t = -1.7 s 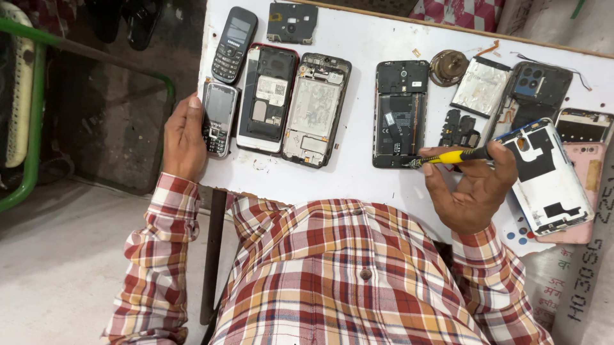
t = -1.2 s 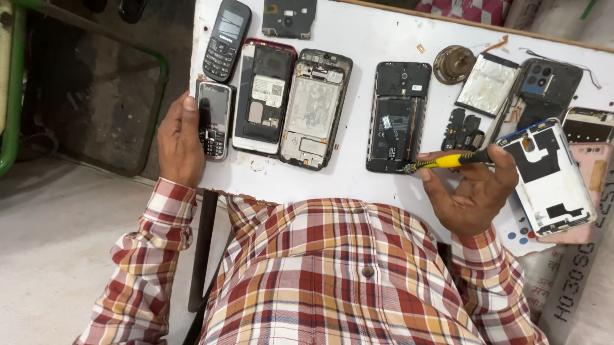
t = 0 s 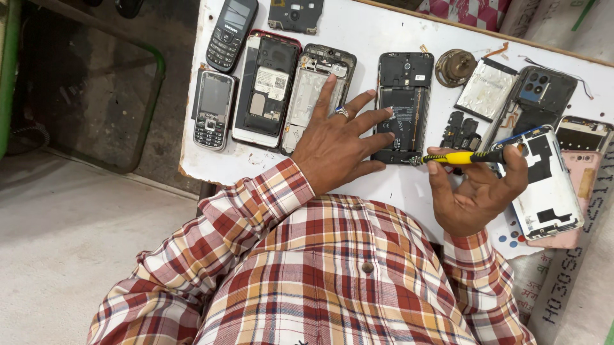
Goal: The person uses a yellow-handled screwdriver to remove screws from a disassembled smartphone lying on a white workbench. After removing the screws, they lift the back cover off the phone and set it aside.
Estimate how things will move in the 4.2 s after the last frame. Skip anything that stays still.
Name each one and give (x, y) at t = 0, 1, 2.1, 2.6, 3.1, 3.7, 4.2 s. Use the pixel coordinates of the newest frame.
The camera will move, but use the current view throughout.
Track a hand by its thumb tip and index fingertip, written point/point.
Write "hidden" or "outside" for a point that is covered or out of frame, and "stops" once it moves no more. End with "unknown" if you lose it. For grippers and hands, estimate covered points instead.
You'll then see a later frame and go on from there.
yellow and black screwdriver: (462, 157) (459, 164) (464, 158) (465, 159) (482, 151) (477, 156) (461, 156)
left hand: (381, 172)/(384, 146) (389, 171)/(392, 144) (389, 170)/(392, 144) (389, 170)/(391, 143) (404, 182)/(399, 161) (424, 188)/(406, 170) (377, 170)/(382, 146)
right hand: (438, 163)/(510, 150) (428, 164)/(498, 157) (430, 162)/(502, 145) (434, 162)/(508, 148) (456, 157)/(526, 140) (451, 162)/(520, 143) (442, 161)/(505, 147)

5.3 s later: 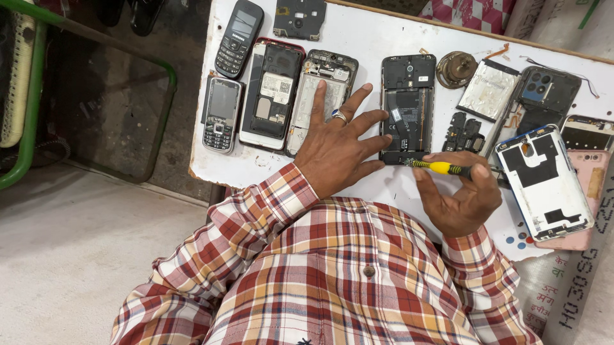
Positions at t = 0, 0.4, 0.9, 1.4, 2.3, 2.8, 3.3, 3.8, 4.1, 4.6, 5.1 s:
yellow and black screwdriver: (442, 168) (442, 165) (441, 155) (446, 150) (442, 156) (447, 152) (448, 151) stops
right hand: (419, 168)/(477, 165) (417, 170)/(477, 156) (415, 161)/(476, 140) (415, 157)/(479, 136) (410, 164)/(478, 142) (417, 159)/(483, 135) (420, 161)/(485, 134) (419, 164)/(481, 134) (420, 159)/(485, 132) (424, 161)/(495, 139) (423, 159)/(492, 136)

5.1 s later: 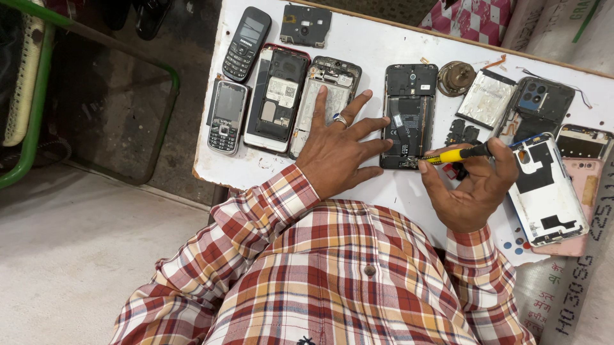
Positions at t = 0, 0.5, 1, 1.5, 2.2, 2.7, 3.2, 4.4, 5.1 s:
right hand: (424, 163)/(492, 140) (422, 167)/(483, 141) (424, 171)/(483, 146) (424, 169)/(483, 146) (433, 162)/(495, 144) (428, 162)/(486, 144) stops

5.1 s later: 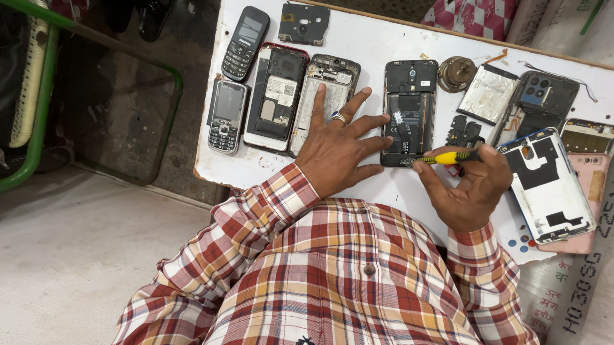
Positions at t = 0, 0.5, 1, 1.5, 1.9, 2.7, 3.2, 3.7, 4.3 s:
yellow and black screwdriver: (449, 158) (456, 156) (453, 156) (458, 151) (461, 153) (473, 148) (471, 148) (441, 149) (431, 150)
left hand: (381, 174)/(386, 149) (381, 174)/(385, 148) (381, 174)/(386, 149) (381, 173)/(387, 149) (381, 174)/(386, 149) (407, 183)/(401, 174) (395, 190)/(381, 170) (382, 173)/(384, 141) (380, 174)/(382, 141)
right hand: (422, 164)/(481, 143) (425, 164)/(489, 143) (422, 165)/(483, 143) (425, 162)/(491, 134) (430, 162)/(499, 140) (440, 161)/(517, 133) (437, 161)/(512, 132) (416, 158)/(476, 139) (407, 158)/(461, 141)

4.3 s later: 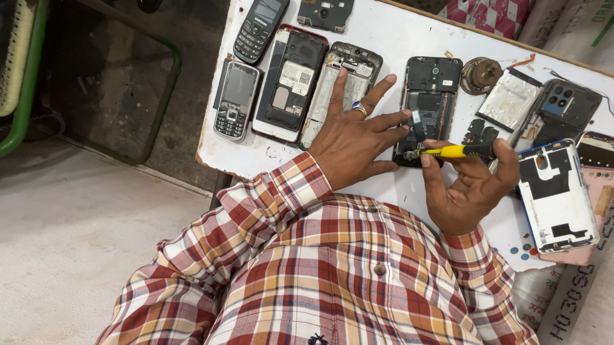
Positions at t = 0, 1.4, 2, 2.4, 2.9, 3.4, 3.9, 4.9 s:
yellow and black screwdriver: (456, 150) (443, 147) (438, 149) (436, 152) (443, 148) (443, 149) (440, 152) (449, 144)
right hand: (427, 157)/(493, 143) (416, 154)/(477, 137) (413, 157)/(471, 135) (409, 157)/(468, 139) (414, 155)/(475, 130) (415, 160)/(476, 138) (411, 158)/(475, 140) (422, 152)/(487, 125)

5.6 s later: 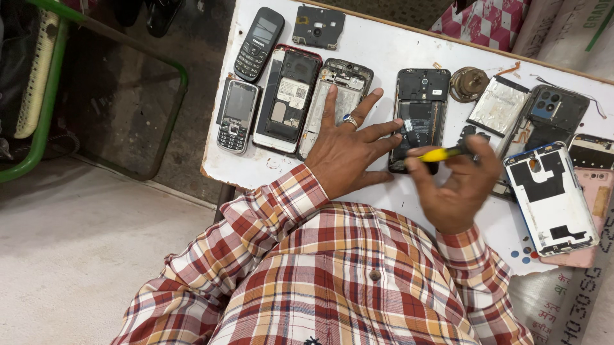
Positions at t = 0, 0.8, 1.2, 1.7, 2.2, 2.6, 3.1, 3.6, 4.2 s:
yellow and black screwdriver: (437, 154) (450, 143) (453, 143) (431, 161) (429, 159) (434, 156) stops
right hand: (415, 159)/(468, 139) (425, 150)/(481, 129) (427, 150)/(488, 127) (406, 164)/(457, 149) (403, 166)/(457, 147) (408, 164)/(463, 144) (405, 163)/(468, 136) (408, 163)/(466, 141) (410, 162)/(463, 137)

